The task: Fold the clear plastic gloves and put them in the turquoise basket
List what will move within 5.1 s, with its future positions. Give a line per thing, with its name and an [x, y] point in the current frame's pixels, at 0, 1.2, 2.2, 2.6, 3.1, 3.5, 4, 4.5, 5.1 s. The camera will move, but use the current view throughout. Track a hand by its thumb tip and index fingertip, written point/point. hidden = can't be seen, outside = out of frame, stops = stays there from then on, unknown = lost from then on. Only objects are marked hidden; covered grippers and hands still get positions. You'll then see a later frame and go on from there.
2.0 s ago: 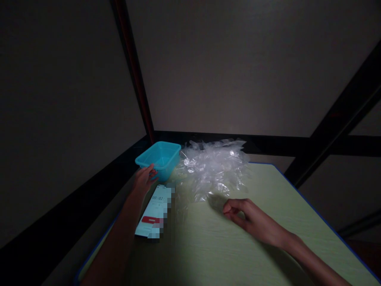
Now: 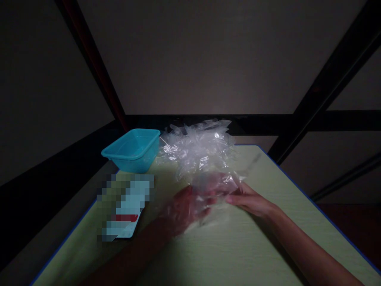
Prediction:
clear plastic glove: [202, 197] [215, 216] [222, 223] [221, 223] [221, 222] [223, 227] [221, 227] [222, 230] [224, 238]
left hand: [195, 187]/[205, 192] [178, 184]/[178, 179] [218, 236]/[218, 206] [219, 272]/[218, 210] [222, 282]/[225, 217] [221, 252]/[223, 213] [223, 251]/[223, 213] [223, 260]/[227, 219] [228, 283]/[235, 234]
right hand: [224, 200]/[211, 176] [224, 199]/[223, 174] [225, 201]/[222, 175] [226, 201]/[222, 175] [226, 202]/[222, 176] [225, 203]/[222, 176] [224, 199]/[222, 174] [223, 194]/[224, 172] [222, 186]/[230, 161]

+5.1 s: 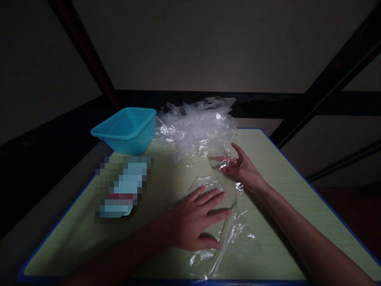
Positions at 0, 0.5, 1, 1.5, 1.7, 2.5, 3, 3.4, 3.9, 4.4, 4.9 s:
clear plastic glove: [220, 216] [220, 223] [221, 225] [221, 220] [221, 219] [217, 214] stops
left hand: [222, 254]/[232, 213] [224, 260]/[234, 220] [220, 252]/[230, 232] [220, 253]/[231, 231] [220, 255]/[231, 225] [212, 215]/[211, 186] [214, 220]/[212, 185] [213, 219]/[212, 185] [199, 188]/[196, 174] [180, 197]/[176, 192] [187, 193]/[179, 193]
right hand: [221, 169]/[231, 144] [225, 183]/[226, 180] [226, 192]/[223, 196] [220, 173]/[215, 157] [219, 174]/[213, 166] [217, 170]/[216, 163] [209, 180]/[199, 172] [207, 181]/[200, 168] [213, 173]/[205, 168] [213, 176]/[205, 172] [212, 176]/[207, 176]

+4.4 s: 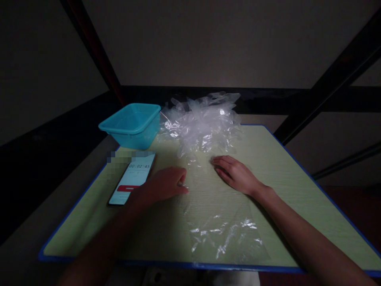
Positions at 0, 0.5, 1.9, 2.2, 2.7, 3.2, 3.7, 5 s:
clear plastic glove: [218, 203] [220, 205] [221, 239] [211, 219] [213, 215] [213, 218] [213, 219] [207, 206]
left hand: [185, 189]/[181, 185] [192, 185]/[184, 185] [189, 156]/[217, 188] [184, 148]/[202, 170] [194, 167]/[193, 162] [198, 160]/[209, 167] [200, 161]/[208, 170] [212, 198]/[216, 191]
right hand: [217, 170]/[208, 166] [216, 170]/[211, 170] [222, 178]/[216, 186] [229, 169]/[222, 173] [236, 166]/[232, 166] [224, 181]/[212, 176] [223, 180]/[210, 172] [237, 172]/[222, 170]

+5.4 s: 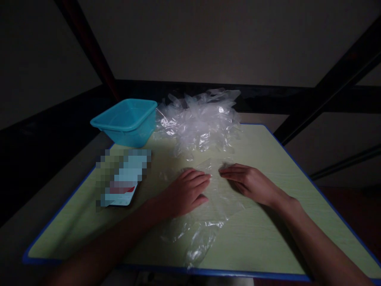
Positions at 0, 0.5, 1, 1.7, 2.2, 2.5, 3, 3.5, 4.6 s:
clear plastic glove: [201, 205] [201, 203] [201, 203] [201, 203] [202, 204] [202, 203] [201, 203] [201, 205] [221, 216]
left hand: [208, 198]/[213, 185] [193, 170]/[200, 163] [192, 169]/[200, 162] [197, 178]/[205, 164] [204, 191]/[212, 179] [205, 191]/[213, 183] [199, 181]/[206, 179] [198, 180]/[203, 181] [201, 181]/[219, 219]
right hand: [232, 179]/[218, 178] [230, 179]/[218, 176] [231, 178]/[219, 175] [231, 177]/[220, 175] [221, 179]/[207, 170] [213, 179]/[206, 166] [214, 218]/[211, 210] [214, 238]/[213, 225] [237, 192]/[236, 195]

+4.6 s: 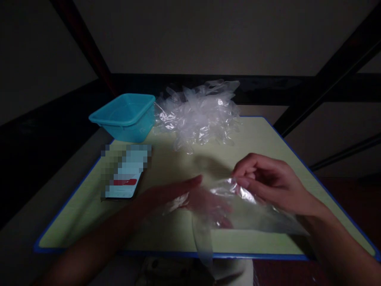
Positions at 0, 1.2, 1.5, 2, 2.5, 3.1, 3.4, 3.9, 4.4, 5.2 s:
clear plastic glove: [221, 203] [217, 171] [217, 169] [216, 168] [216, 168] [215, 167] [215, 168] [215, 168] stops
left hand: [202, 172]/[219, 207] [195, 169]/[202, 165] [204, 180]/[214, 170] [197, 183]/[214, 174] [197, 181]/[212, 175] [198, 181]/[214, 174] [196, 180]/[213, 171] [195, 184]/[214, 172] [202, 185]/[213, 171] [209, 174]/[210, 180]
right hand: [236, 178]/[235, 182] [222, 195]/[215, 189] [232, 202]/[208, 190] [230, 187]/[215, 186] [216, 181]/[216, 181] [219, 175]/[224, 185] [218, 172]/[225, 185] [212, 179]/[219, 178] [215, 169]/[222, 179] [228, 189]/[230, 196]

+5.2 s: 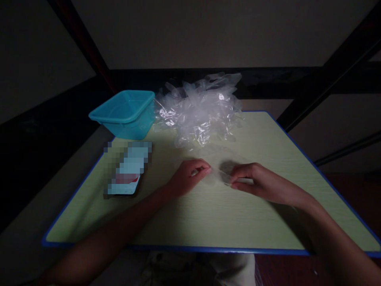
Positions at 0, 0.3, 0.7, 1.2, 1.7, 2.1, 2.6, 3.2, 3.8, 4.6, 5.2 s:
clear plastic glove: [217, 167] [217, 169] [218, 172] [218, 173] [220, 172] [219, 173] [220, 173] [219, 172] [220, 175] [226, 183] [227, 180]
left hand: [211, 170]/[211, 176] [210, 172]/[209, 178] [208, 174]/[212, 164] [211, 181]/[214, 165] [209, 195]/[218, 183] [206, 177]/[209, 182] [206, 194]/[211, 188] [193, 160]/[198, 156] [220, 194]/[224, 173] [203, 185]/[213, 163] [210, 198]/[220, 176]
right hand: [230, 185]/[231, 191] [235, 190]/[240, 196] [236, 190]/[238, 190] [241, 196]/[243, 194] [248, 199]/[250, 197] [249, 199]/[248, 196] [250, 199]/[248, 198] [249, 199]/[247, 198] [241, 183]/[244, 185] [234, 179]/[236, 182] [248, 285]/[225, 225]

